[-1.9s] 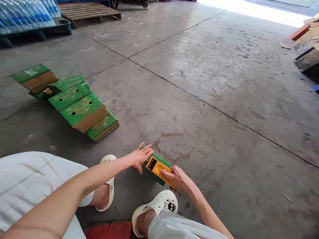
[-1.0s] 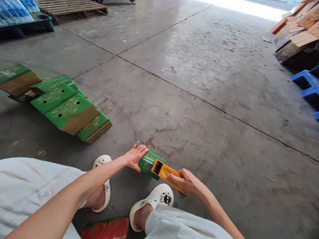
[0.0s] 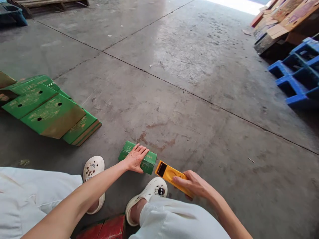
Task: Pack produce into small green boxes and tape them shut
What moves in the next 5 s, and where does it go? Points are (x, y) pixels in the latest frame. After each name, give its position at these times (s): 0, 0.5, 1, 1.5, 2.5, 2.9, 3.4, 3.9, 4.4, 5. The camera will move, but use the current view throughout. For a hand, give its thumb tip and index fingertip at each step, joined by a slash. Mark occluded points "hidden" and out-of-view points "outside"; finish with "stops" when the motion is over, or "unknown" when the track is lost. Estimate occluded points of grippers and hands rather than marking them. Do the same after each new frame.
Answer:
yellow tape dispenser: (172, 177) (170, 174) (171, 175) (181, 187) (171, 175) (178, 181) (184, 185) (164, 173) (176, 170) (160, 156)
left hand: (144, 173)/(150, 151) (143, 173)/(150, 151) (149, 176)/(160, 155) (147, 178)/(159, 159) (150, 178)/(159, 158) (149, 179)/(160, 160) (148, 178)/(159, 159) (151, 180)/(162, 164) (160, 171)/(161, 166) (127, 145)/(129, 143)
right hand: (170, 177)/(182, 185) (169, 174)/(180, 179) (169, 175)/(180, 181) (181, 188)/(195, 196) (169, 176)/(177, 181) (177, 182)/(187, 190) (184, 186)/(192, 194) (161, 169)/(164, 172) (176, 167)/(177, 179) (160, 157)/(158, 163)

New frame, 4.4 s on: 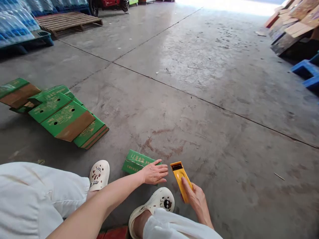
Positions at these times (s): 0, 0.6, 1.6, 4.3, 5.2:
yellow tape dispenser: (181, 180) (164, 164) hidden (152, 193) (151, 187)
small green cardboard box: (140, 165) (143, 167) (144, 173) (146, 169) (146, 167)
left hand: (165, 181)/(166, 175) (131, 151)/(133, 149) (134, 160)/(133, 161) (144, 161)/(147, 153) (139, 182)/(140, 160)
right hand: (182, 177)/(183, 191) (164, 165)/(162, 172) unknown

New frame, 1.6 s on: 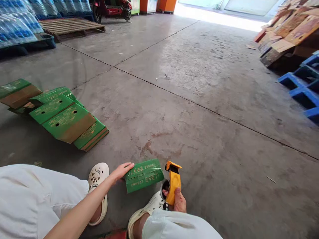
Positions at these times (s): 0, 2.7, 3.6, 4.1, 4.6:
small green cardboard box: (144, 175) (146, 172) (145, 169) (142, 164) (140, 163)
left hand: (134, 162)/(133, 163) (144, 163)/(147, 155) (138, 185)/(140, 163) (139, 179)/(137, 156) (137, 171)/(134, 151)

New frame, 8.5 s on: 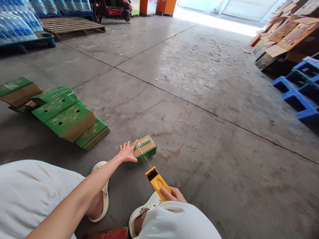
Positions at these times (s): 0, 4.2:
yellow tape dispenser: (158, 183) (74, 75)
right hand: (160, 188)/(164, 198) (71, 82)/(75, 88)

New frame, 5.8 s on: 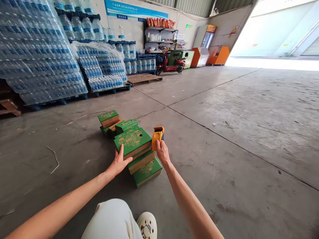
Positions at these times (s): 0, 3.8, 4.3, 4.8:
yellow tape dispenser: (158, 137) (230, 228) (224, 225) (224, 224)

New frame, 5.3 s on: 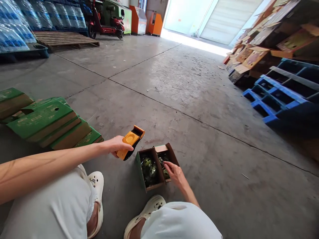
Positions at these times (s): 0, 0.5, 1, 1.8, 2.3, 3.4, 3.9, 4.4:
yellow tape dispenser: (130, 142) (166, 140) (172, 146) (159, 152) (143, 129) stops
small green cardboard box: (150, 169) (150, 169) (150, 170) (135, 174) (134, 174) (133, 175) (134, 172) (134, 171)
left hand: (135, 150)/(131, 147) (162, 159)/(162, 151) (143, 154)/(148, 147) (118, 169)/(120, 169) (128, 161)/(126, 158) (131, 158)/(127, 161) (129, 163)/(125, 153) (129, 176)/(133, 164)
right hand: (165, 163)/(162, 162) (156, 146)/(157, 148) (168, 150)/(171, 143) (164, 163)/(159, 157) (146, 176)/(142, 172) (147, 171)/(142, 161) (141, 175)/(137, 169) (140, 172)/(136, 167)

